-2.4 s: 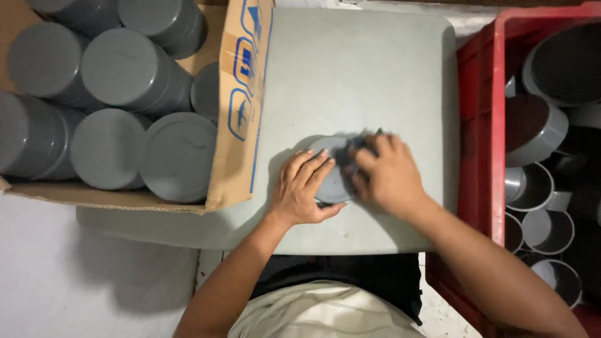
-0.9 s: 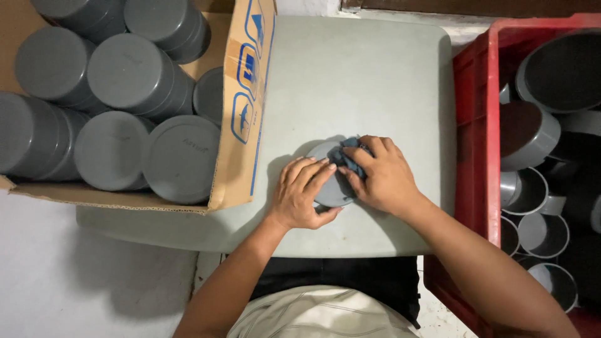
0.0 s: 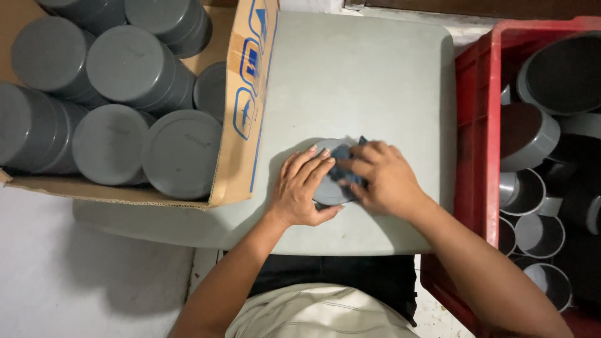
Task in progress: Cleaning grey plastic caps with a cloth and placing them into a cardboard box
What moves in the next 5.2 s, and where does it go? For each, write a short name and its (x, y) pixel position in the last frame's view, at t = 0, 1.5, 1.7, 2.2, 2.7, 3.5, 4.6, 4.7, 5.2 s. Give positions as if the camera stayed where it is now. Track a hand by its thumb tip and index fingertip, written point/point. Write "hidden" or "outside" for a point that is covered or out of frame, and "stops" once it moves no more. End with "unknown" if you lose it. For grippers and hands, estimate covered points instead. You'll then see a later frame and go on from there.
dark blue cloth: (347, 162) (351, 164) (359, 157) (359, 157) (360, 157) (351, 166) (356, 159) (352, 162) (360, 152)
right hand: (348, 187)/(341, 167) (355, 190)/(347, 166) (359, 182)/(355, 157) (358, 185)/(352, 161) (359, 172)/(356, 151) (348, 187)/(342, 166) (358, 177)/(355, 150) (355, 189)/(346, 160) (358, 170)/(347, 147)

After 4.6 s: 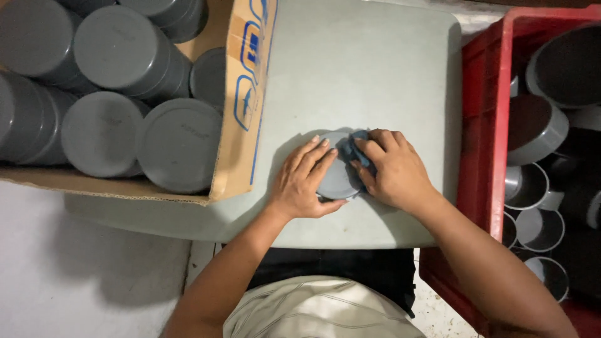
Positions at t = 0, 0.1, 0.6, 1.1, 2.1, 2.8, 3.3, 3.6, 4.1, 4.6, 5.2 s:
dark blue cloth: (360, 151) (356, 154) (364, 145) (355, 168) (356, 158) (350, 170) (349, 171) (360, 151) (365, 148) (360, 151) (355, 156)
right hand: (361, 170)/(358, 143) (357, 182)/(349, 152) (361, 163)/(351, 139) (352, 189)/(342, 174) (357, 178)/(351, 147) (345, 187)/(337, 168) (348, 191)/(339, 167) (357, 166)/(354, 140) (360, 161)/(362, 131) (359, 163)/(359, 138) (354, 180)/(347, 157)

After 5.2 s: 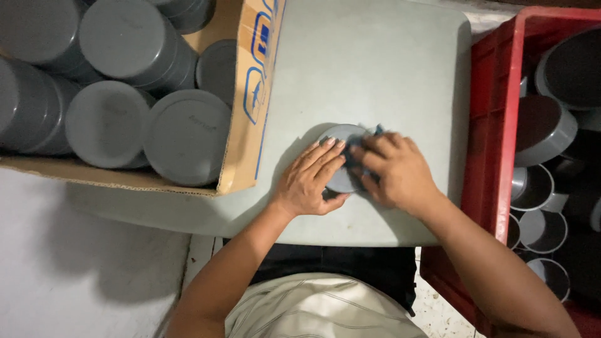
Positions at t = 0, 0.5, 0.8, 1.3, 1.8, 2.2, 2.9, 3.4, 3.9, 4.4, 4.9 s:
dark blue cloth: (362, 154) (361, 169) (368, 151) (368, 162) (370, 156) (369, 165) (373, 153) (367, 156) (365, 160) (368, 163) (369, 173)
left hand: (349, 192)/(347, 157) (352, 191)/(348, 152) (350, 198)/(346, 163) (342, 171)/(353, 144) (347, 174)/(354, 146) (344, 171)/(355, 142) (343, 184)/(354, 156) (345, 190)/(350, 158) (345, 196)/(347, 160) (344, 192)/(348, 155) (342, 192)/(347, 155)
right hand: (360, 178)/(354, 154) (356, 187)/(351, 173) (364, 163)/(362, 145) (359, 185)/(352, 156) (362, 171)/(361, 145) (357, 185)/(354, 160) (369, 163)/(369, 139) (362, 165)/(362, 142) (364, 173)/(361, 147) (364, 179)/(359, 152) (355, 196)/(345, 170)

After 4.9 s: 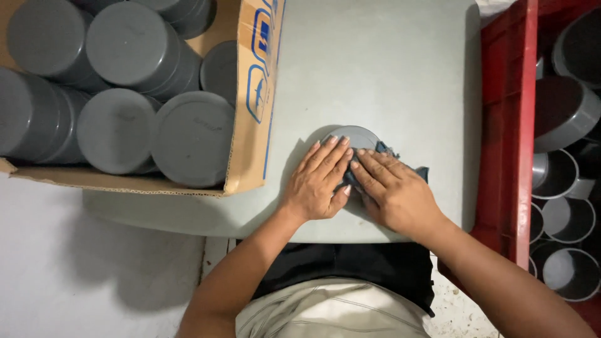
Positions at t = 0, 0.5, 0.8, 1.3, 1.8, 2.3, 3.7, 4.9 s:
dark blue cloth: (377, 167) (365, 163) (372, 168) (364, 166) (366, 168) (368, 161) (367, 156) (365, 164)
right hand: (364, 191)/(352, 165) (364, 178)/(358, 152) (361, 194)/(350, 167) (367, 184)/(359, 154) (365, 188)/(356, 158) (369, 176)/(362, 149) (372, 177)/(365, 147) (361, 179)/(356, 155)

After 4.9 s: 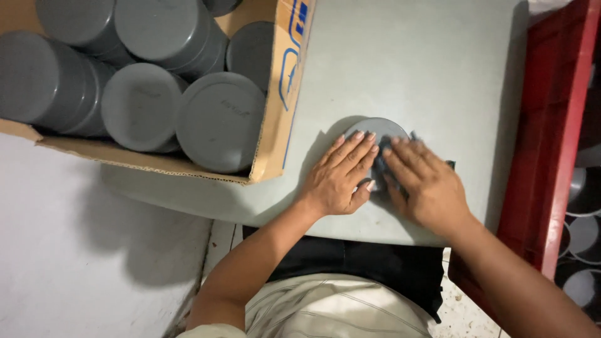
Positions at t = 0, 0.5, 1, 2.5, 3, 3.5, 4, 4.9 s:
dark blue cloth: (392, 163) (396, 169) (395, 157) (400, 168) (398, 170) (394, 155) (401, 152) (429, 158)
left hand: (371, 183)/(379, 147) (374, 187)/(381, 147) (375, 188)/(381, 146) (375, 194)/(380, 148) (374, 192)/(379, 146) (378, 197)/(378, 149) (381, 193)/(377, 144) (388, 161)/(384, 139)
right hand: (385, 178)/(383, 153) (384, 191)/(379, 160) (391, 176)/(391, 144) (383, 195)/(377, 160) (382, 197)/(375, 162) (397, 178)/(393, 140) (403, 174)/(402, 134) (433, 147)/(429, 125)

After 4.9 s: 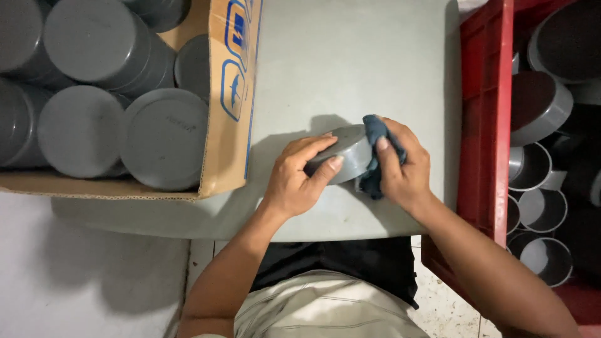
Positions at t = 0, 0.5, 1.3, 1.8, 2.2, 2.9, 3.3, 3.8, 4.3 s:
left hand: (340, 161)/(336, 139) (330, 159)/(338, 144) (338, 163)/(348, 148) (329, 160)/(341, 145) (339, 165)/(348, 147) (325, 164)/(338, 148) (321, 162)/(335, 146) (325, 164)/(335, 144) (333, 172)/(341, 149)
right hand: (382, 143)/(376, 122) (384, 146)/(380, 129) (378, 170)/(369, 140) (386, 162)/(376, 131) (366, 178)/(361, 143) (368, 170)/(365, 134) (376, 167)/(367, 135) (375, 173)/(367, 137) (376, 175)/(366, 137)

